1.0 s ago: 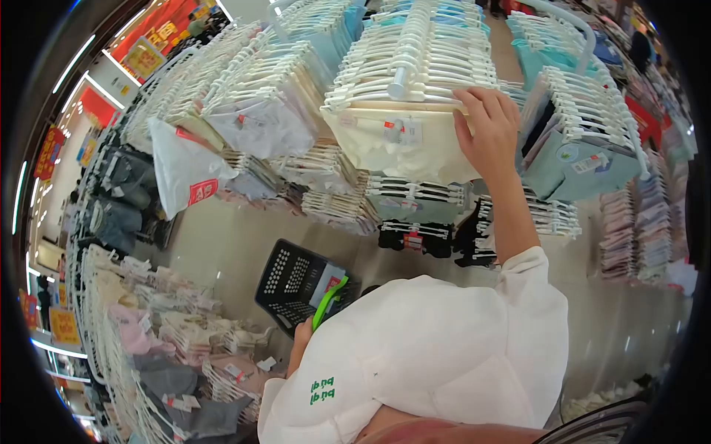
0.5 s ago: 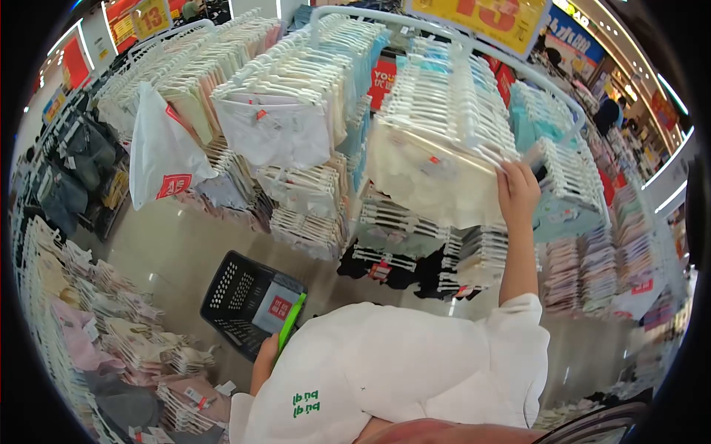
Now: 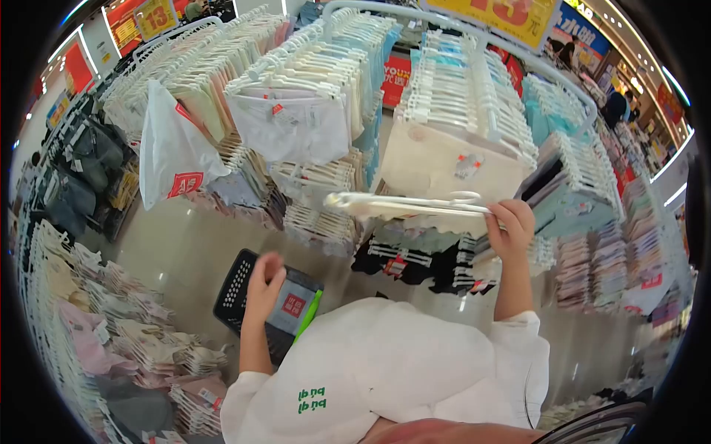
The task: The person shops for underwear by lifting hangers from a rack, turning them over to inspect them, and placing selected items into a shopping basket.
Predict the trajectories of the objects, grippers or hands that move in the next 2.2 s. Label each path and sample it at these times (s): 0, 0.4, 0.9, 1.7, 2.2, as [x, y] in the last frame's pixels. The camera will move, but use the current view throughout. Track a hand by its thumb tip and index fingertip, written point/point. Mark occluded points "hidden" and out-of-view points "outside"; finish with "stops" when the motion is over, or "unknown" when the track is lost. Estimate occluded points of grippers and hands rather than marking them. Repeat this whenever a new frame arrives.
pale yellow underwear on white hanger: [413, 211] [383, 280] [425, 284] [502, 298] [488, 291]
pale peach underwear on white hanger: [450, 164] [450, 164] [450, 164] [461, 172] [467, 178]
left hand: [283, 274]/[275, 257] [338, 272]/[332, 263] [378, 271]/[374, 266] [454, 131]/[460, 123] [465, 145]/[467, 135]
right hand: [488, 211]/[493, 206] [441, 258]/[445, 251] [469, 288]/[470, 281] [541, 325]/[544, 322] [533, 320]/[537, 316]

